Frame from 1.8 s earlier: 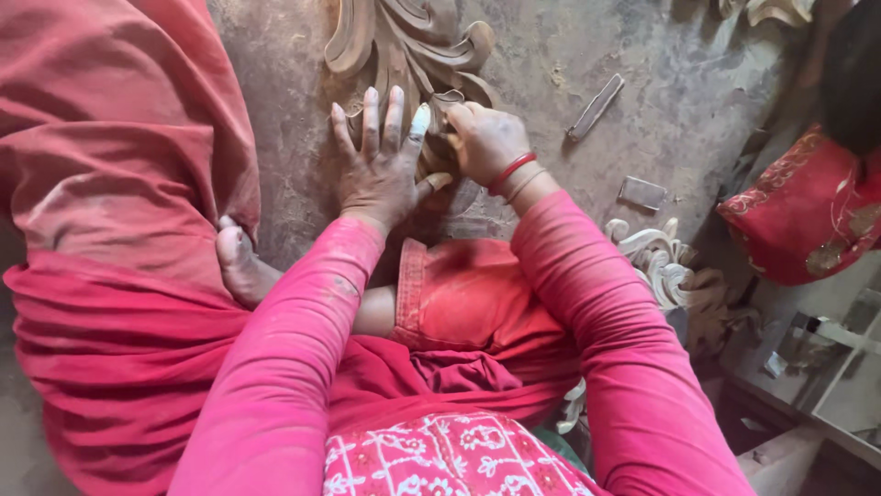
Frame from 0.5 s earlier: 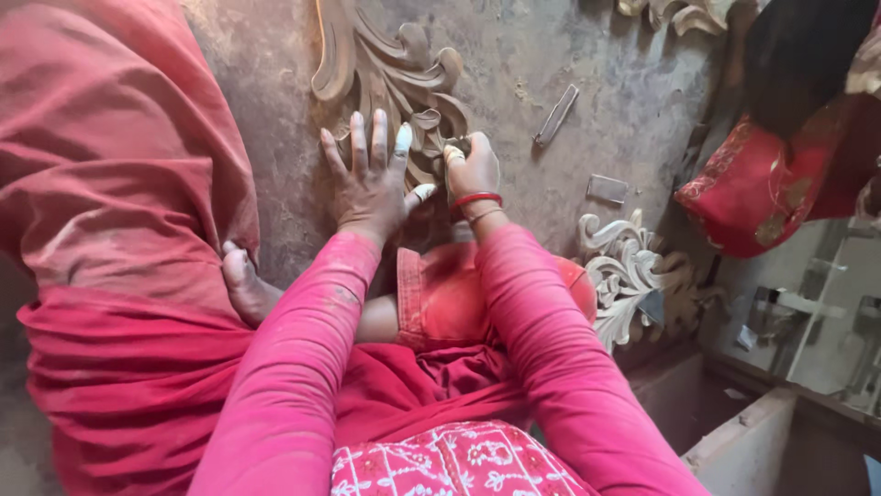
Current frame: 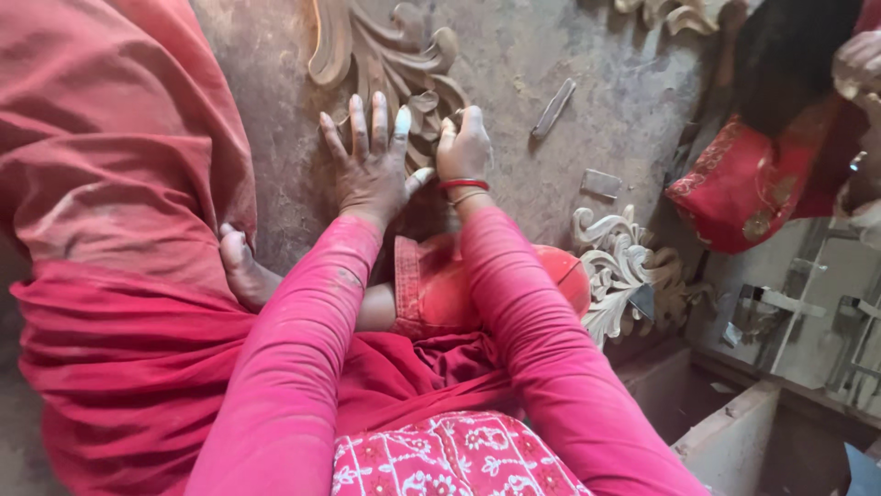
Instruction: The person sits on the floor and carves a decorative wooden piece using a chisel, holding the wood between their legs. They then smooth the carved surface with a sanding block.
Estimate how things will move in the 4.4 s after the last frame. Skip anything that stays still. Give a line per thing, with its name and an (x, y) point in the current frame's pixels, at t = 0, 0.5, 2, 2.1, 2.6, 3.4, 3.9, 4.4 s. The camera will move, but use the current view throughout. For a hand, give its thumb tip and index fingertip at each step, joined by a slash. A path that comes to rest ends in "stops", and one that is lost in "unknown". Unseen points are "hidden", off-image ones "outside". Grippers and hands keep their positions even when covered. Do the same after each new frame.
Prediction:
brown floral wood carving with pointed stem: (384, 66) (390, 67) (386, 95) (377, 98) (382, 95) (388, 90) (377, 80) (374, 86)
small dark folded sandpaper: (456, 118) (440, 132) (416, 180) (403, 165) (415, 179) (410, 195) (409, 195) hidden
left hand: (429, 178)/(404, 114) (404, 141)/(401, 103) (393, 225)/(343, 134) (392, 225)/(344, 135) (392, 222)/(342, 131) (376, 216)/(358, 118) (384, 217)/(351, 117) (380, 211)/(348, 113)
right hand: (448, 124)/(461, 118) (439, 148)/(441, 138) (403, 177)/(412, 169) (404, 175)/(414, 163) (402, 175)/(412, 162) (401, 198)/(412, 192) (407, 200)/(414, 197) (402, 187)/(411, 182)

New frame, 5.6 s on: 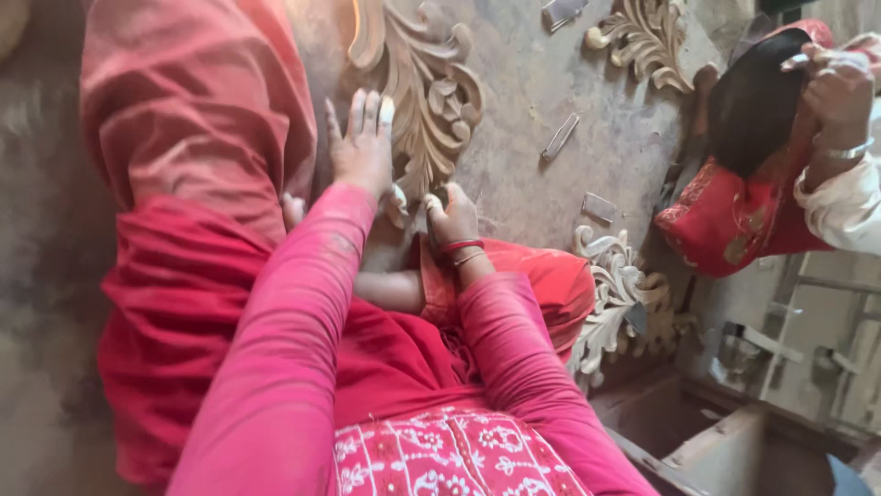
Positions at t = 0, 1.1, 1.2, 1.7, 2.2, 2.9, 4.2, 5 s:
brown floral wood carving with pointed stem: (413, 72) (385, 48) (383, 46) (385, 56) (374, 46) (360, 47) (326, 30) (402, 17)
small dark folded sandpaper: (440, 193) (433, 170) (432, 158) hidden hidden (441, 166) (418, 137) (478, 153)
left hand: (393, 173)/(386, 81) (380, 132)/(386, 94) (380, 135)/(385, 92) (385, 143)/(387, 92) (392, 150)/(381, 87) (370, 125)/(372, 101) (367, 135)/(352, 77) (412, 146)/(413, 44)
right hand: (425, 183)/(435, 174) (424, 173)/(436, 172) (425, 156)/(436, 154) (425, 137)/(435, 130) (425, 156)/(435, 153) (434, 161)/(443, 163) (407, 136)/(417, 134) (475, 161)/(482, 153)

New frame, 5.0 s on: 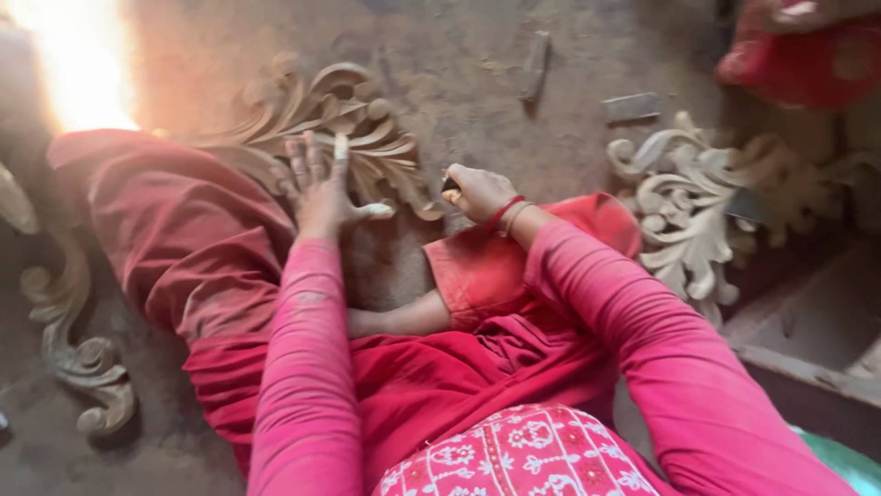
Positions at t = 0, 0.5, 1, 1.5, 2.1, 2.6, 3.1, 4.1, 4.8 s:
brown floral wood carving with pointed stem: (314, 127) (303, 126) (311, 144) (310, 136) (305, 132) (306, 138) (302, 137) (304, 145) (304, 144)
small dark folded sandpaper: (449, 183) (426, 191) (421, 180) (409, 174) (402, 168) (388, 172) (383, 164) (371, 169) (373, 169)
right hand: (449, 193)/(453, 180) (427, 201)/(431, 193) (412, 184)/(424, 174) (405, 182)/(416, 175) (399, 180)/(409, 170) (384, 179)/(389, 165) (382, 174)/(386, 162) (378, 180)/(377, 166) (378, 180)/(380, 169)

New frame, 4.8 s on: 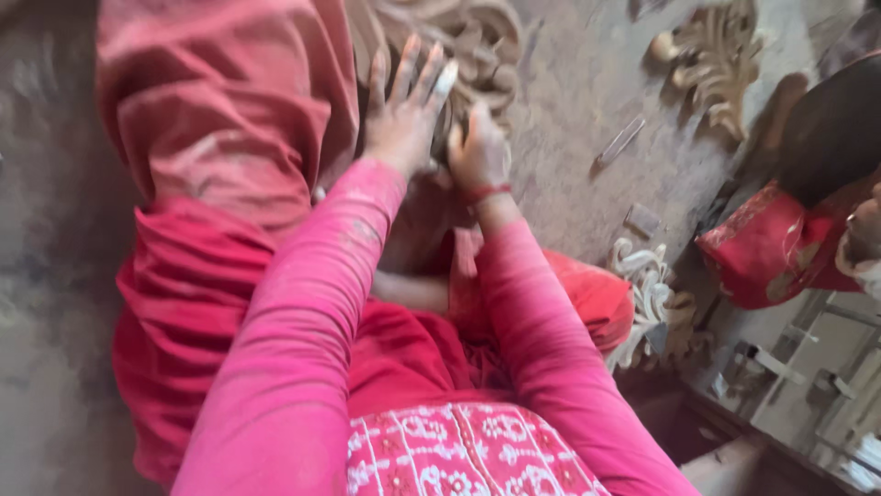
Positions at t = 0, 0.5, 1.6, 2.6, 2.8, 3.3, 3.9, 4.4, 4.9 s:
brown floral wood carving with pointed stem: (432, 41) (430, 34) (428, 35) (424, 36) (427, 43) (428, 25) (438, 50) (451, 39) (449, 47)
left hand: (430, 172)/(452, 62) (425, 163)/(446, 51) (420, 138)/(401, 0) (416, 134)/outside (413, 142)/(401, 7) (407, 141)/(396, 2) (392, 118)/(394, 1) (395, 124)/outside (404, 135)/outside
right hand: (457, 130)/(468, 122) (462, 130)/(475, 124) (453, 100)/(471, 78) (444, 125)/(459, 129) (451, 101)/(466, 104) (450, 81)/(465, 83) (430, 92)/(445, 78) (432, 88)/(448, 74) (451, 129)/(460, 127)

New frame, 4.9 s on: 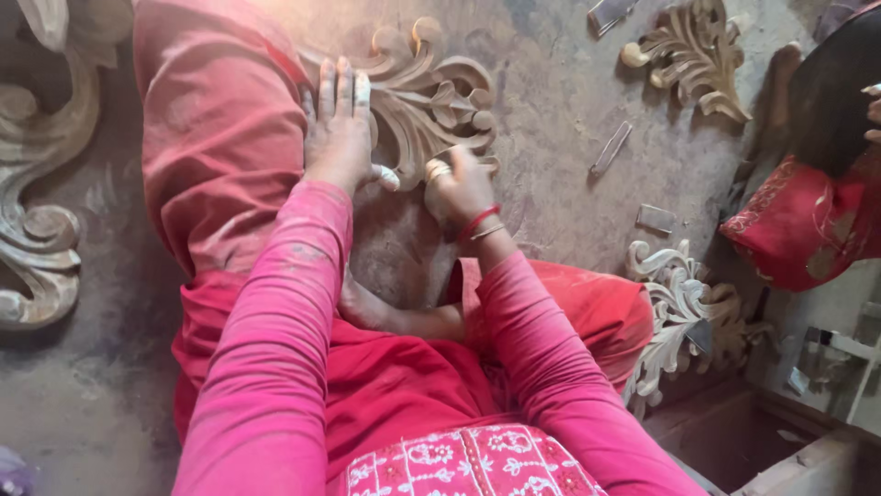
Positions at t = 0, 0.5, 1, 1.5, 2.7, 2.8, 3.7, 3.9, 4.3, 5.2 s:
brown floral wood carving with pointed stem: (407, 96) (410, 95) (412, 95) (410, 93) (413, 121) (415, 126) (432, 103) (428, 90) (428, 106) (439, 117)
small dark folded sandpaper: (443, 158) (454, 168) hidden hidden (471, 165) (492, 153) (414, 130) (404, 126) (390, 94) hidden
left hand: (387, 181)/(357, 68) (395, 185)/(360, 68) (407, 188)/(358, 66) (405, 193)/(359, 74) (449, 218)/(419, 147) (472, 230)/(458, 162) (447, 185)/(459, 173) (449, 177)/(462, 164) (453, 171)/(464, 155) (515, 203)/(515, 167)
right hand: (427, 166)/(437, 162) (448, 170)/(462, 163) (430, 139)/(446, 139) (426, 136)/(441, 137) (476, 187)/(479, 165) (490, 175)/(493, 155) (402, 136)/(417, 120) (393, 135)/(410, 120) (374, 98)/(390, 75) (342, 105)/(323, 79)

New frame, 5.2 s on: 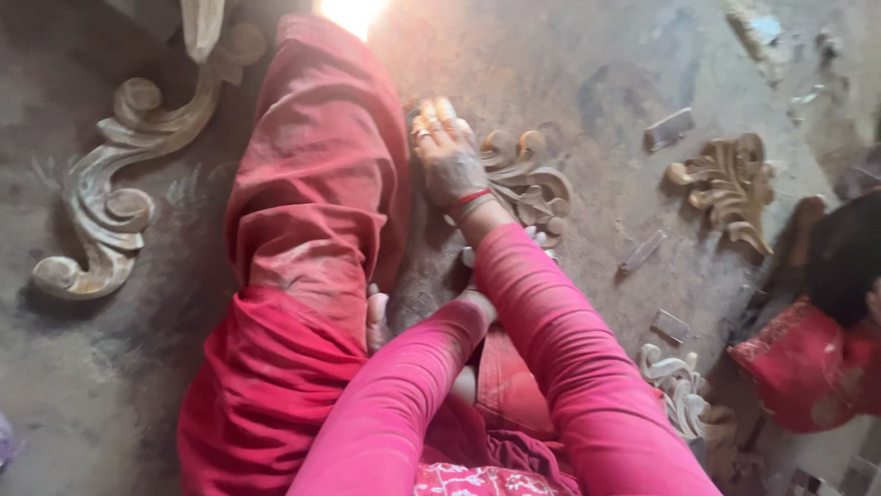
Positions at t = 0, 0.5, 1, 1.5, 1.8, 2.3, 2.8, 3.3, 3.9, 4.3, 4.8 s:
brown floral wood carving with pointed stem: (498, 179) (501, 180) (510, 176) (506, 167) (515, 170) (508, 173) (519, 170) (512, 166) (501, 170) (516, 154) (521, 157)
small dark folded sandpaper: hidden hidden (425, 116) (429, 105) (432, 99) (427, 98) hidden hidden hidden (489, 149) (481, 140)
left hand: (545, 279)/(553, 246) (547, 281)/(552, 251) (547, 282)/(549, 258) (539, 287)/(537, 270) (544, 290)/(541, 252) (543, 284)/(536, 257) (547, 279)/(543, 250) (548, 277)/(548, 245) (552, 274)/(555, 238) (544, 281)/(554, 245) (535, 283)/(548, 252)
right hand: (428, 151)/(420, 123) (427, 149)/(421, 125) (444, 159)/(434, 131) (462, 171)/(453, 146) (439, 138)/(431, 112) (442, 151)/(430, 114) (467, 185)/(452, 157) (475, 226)/(457, 199) (452, 208)/(443, 178) (495, 180)/(486, 155) (488, 174)/(479, 142)

